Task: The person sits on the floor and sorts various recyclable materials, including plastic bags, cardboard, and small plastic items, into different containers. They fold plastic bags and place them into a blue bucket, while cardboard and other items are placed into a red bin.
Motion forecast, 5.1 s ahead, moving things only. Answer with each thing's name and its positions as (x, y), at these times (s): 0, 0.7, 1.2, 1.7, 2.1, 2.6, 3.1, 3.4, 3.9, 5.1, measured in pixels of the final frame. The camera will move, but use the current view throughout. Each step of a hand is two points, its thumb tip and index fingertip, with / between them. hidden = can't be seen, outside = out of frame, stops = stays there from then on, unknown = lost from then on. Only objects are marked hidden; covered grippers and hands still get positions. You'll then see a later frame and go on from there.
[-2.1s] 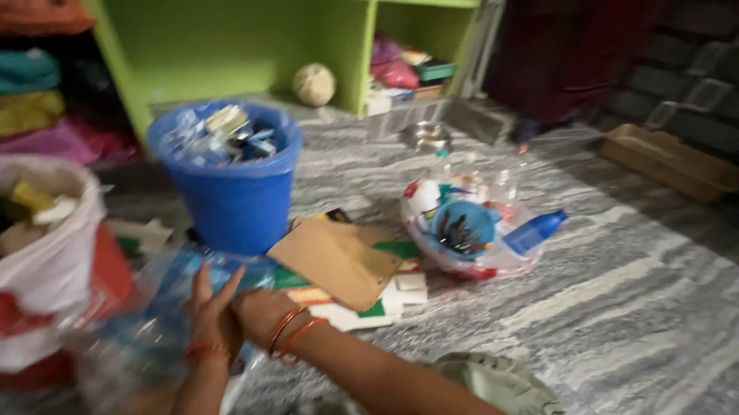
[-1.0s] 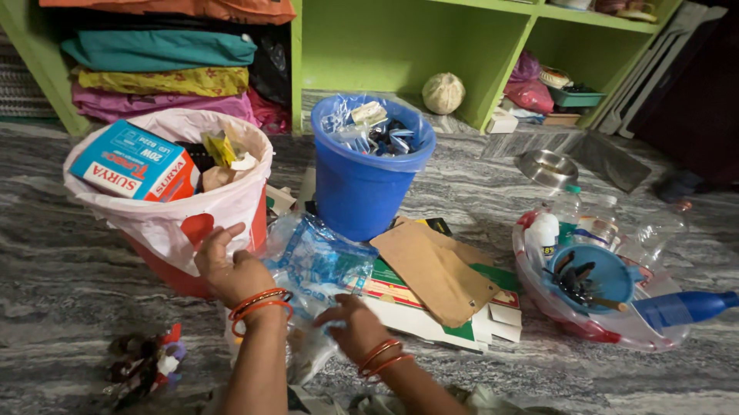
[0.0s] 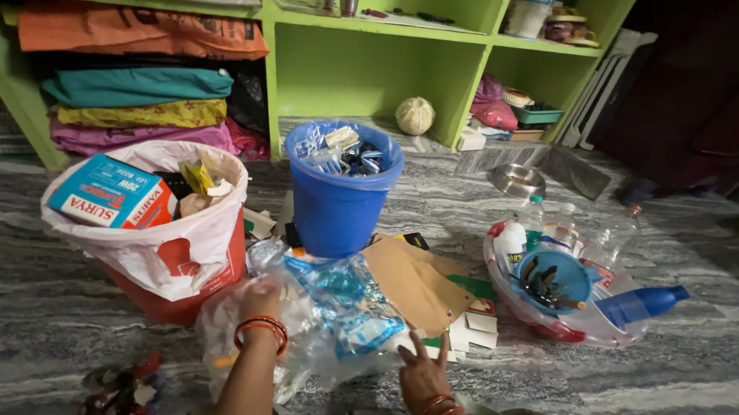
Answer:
clear plastic bags with blue print: (341, 305) (344, 304) (350, 312) (384, 293) (380, 314) (401, 310) (385, 318) (382, 311) (398, 302) (364, 313)
left hand: (279, 284)/(274, 280) (313, 316)/(269, 301) (302, 295)/(250, 293) (303, 299)/(284, 275) (303, 301)/(278, 287) (358, 327)/(383, 293) (332, 384)/(367, 347) (337, 361)/(386, 330) (344, 339)/(378, 320) (321, 309)/(332, 286)
right hand: (405, 371)/(404, 372) (393, 372)/(387, 326) (421, 351)/(417, 337) (486, 324)/(477, 320) (482, 340)/(480, 332) (443, 353)/(441, 328) (443, 365)/(434, 352) (461, 353)/(460, 341) (466, 337)/(468, 318) (459, 312)/(447, 308)

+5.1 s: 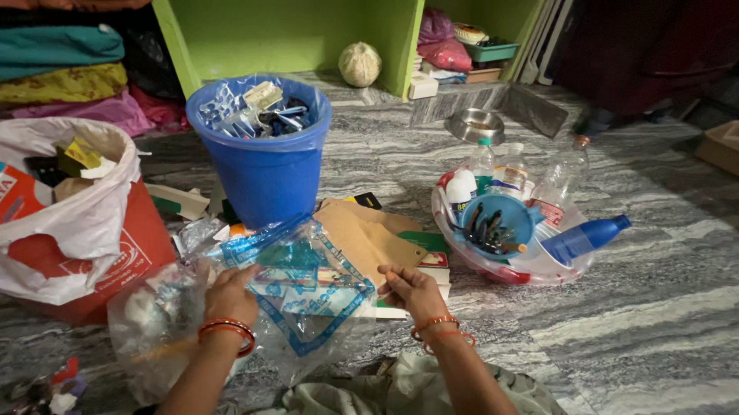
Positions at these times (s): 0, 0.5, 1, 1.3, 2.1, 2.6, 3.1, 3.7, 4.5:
clear plastic bags with blue print: (300, 288) (288, 288) (299, 282) (307, 267) (312, 274) (306, 274) (307, 270) (297, 271) (306, 284)
left hand: (245, 292)/(257, 265) (251, 297)/(211, 272) (246, 299)/(216, 259) (237, 284)/(226, 280) (218, 264)/(222, 250) (244, 284)/(220, 234) (236, 279)/(226, 262) (218, 258)/(225, 253) (189, 257)/(213, 252)
right hand: (391, 276)/(382, 272) (353, 252)/(354, 246) (345, 245)/(346, 246) (372, 231)/(375, 239) (397, 228)/(396, 223) (382, 242)/(379, 222) (396, 255)/(393, 239) (389, 253)/(403, 219) (378, 262)/(379, 264)

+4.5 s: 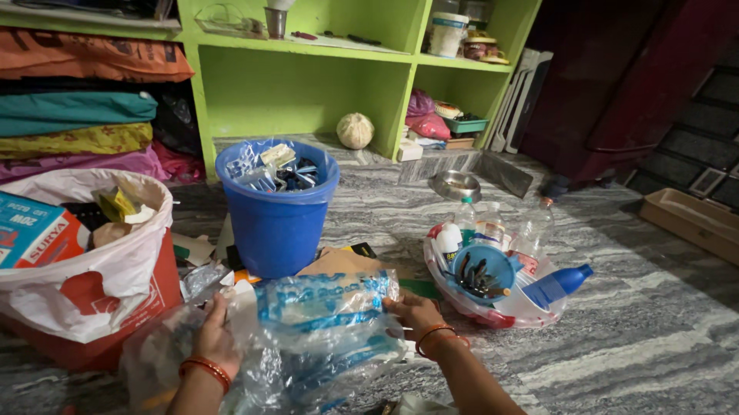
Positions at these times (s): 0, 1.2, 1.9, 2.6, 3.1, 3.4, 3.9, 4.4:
clear plastic bags with blue print: (323, 323) (334, 326) (330, 348) (338, 341) (335, 331) (332, 333) (344, 340) (340, 343)
left hand: (219, 297)/(235, 295) (268, 316)/(257, 308) (257, 318)/(258, 312) (274, 318)/(271, 298) (297, 336)/(270, 282) (287, 336)/(260, 283) (294, 346)/(263, 298) (276, 354)/(243, 305)
right hand: (388, 302)/(387, 304) (397, 328)/(396, 330) (398, 356)/(397, 353) (407, 332)/(405, 332) (402, 339)/(401, 332) (401, 333)/(399, 335) (412, 337)/(404, 334) (401, 343)/(401, 334)

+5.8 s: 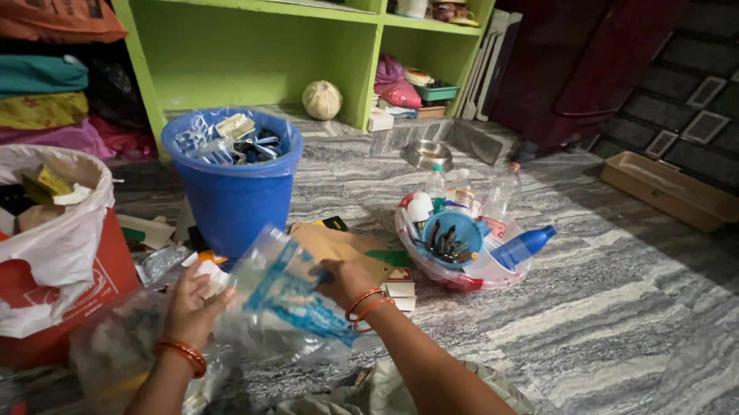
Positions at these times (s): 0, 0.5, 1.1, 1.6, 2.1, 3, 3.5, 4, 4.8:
clear plastic bags with blue print: (291, 297) (281, 282) (285, 307) (290, 308) (301, 305) (291, 325) (284, 316) (283, 313) (274, 280)
left hand: (233, 292)/(203, 262) (244, 300)/(222, 271) (245, 304)/(233, 289) (242, 305)/(237, 301) (258, 310)/(247, 282) (221, 327)/(257, 309) (231, 306)/(245, 303) (231, 296)/(240, 294) (202, 281)/(250, 296)
right hand: (318, 291)/(316, 271) (306, 260)/(303, 247) (309, 294)/(322, 274) (327, 291)/(325, 274) (333, 300)/(327, 270) (348, 286)/(348, 273) (332, 320)/(343, 292) (317, 320)/(313, 300) (323, 285)/(324, 286)

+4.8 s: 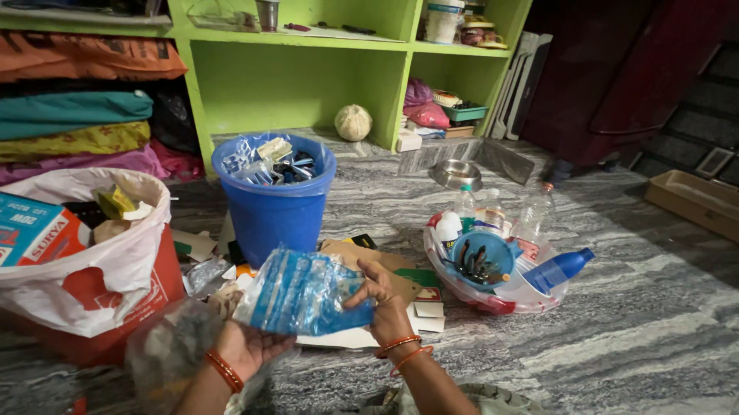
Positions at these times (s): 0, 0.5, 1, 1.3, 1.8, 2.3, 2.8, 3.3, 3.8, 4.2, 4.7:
clear plastic bags with blue print: (306, 294) (316, 324) (313, 332) (313, 338) (303, 322) (327, 335) (327, 334) (324, 342) (327, 342) (329, 351) (331, 357)
left hand: (240, 294)/(283, 309) (280, 305)/(271, 281) (293, 327)/(263, 302) (288, 336)/(271, 328) (287, 325)/(252, 307) (301, 339)/(289, 305) (301, 328)/(294, 308) (275, 326)/(274, 305) (273, 334)/(288, 305) (271, 344)/(286, 345) (278, 353)/(295, 348)
right hand: (353, 300)/(354, 302) (375, 325)/(358, 326) (368, 331)/(349, 333) (363, 331)/(349, 317) (350, 331)/(372, 292) (360, 320)/(364, 307) (357, 316)/(356, 310) (361, 338)/(353, 308) (372, 338)/(362, 318) (385, 345)/(369, 339) (375, 316)/(367, 336)

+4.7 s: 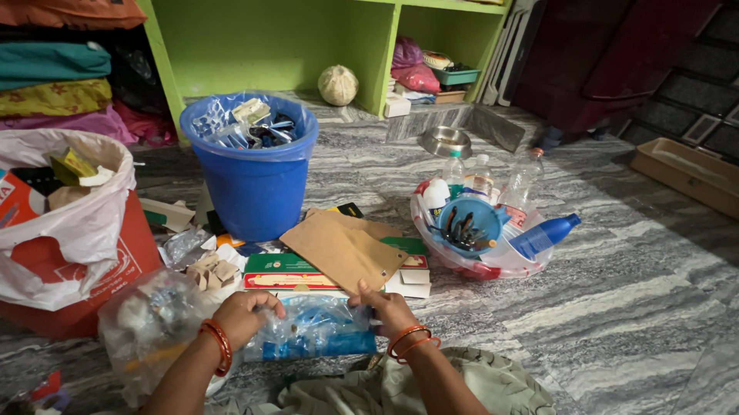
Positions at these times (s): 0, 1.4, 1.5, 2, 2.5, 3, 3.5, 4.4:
clear plastic bags with blue print: (315, 326) (317, 317) (317, 317) (318, 320) (310, 311) (311, 311) (306, 299) (261, 250)
left hand: (260, 323)/(278, 317) (253, 319)/(268, 323) (256, 325)/(269, 324) (298, 327)/(289, 284) (296, 328)/(291, 293) (295, 330)/(293, 293) (272, 315)/(278, 287) (267, 265)/(244, 260)
right hand: (359, 285)/(351, 305) (358, 301)/(364, 288) (361, 304)/(364, 291) (356, 292)/(351, 282) (337, 293)/(331, 285) (344, 292)/(338, 281) (337, 282)/(333, 270) (287, 227)/(288, 212)

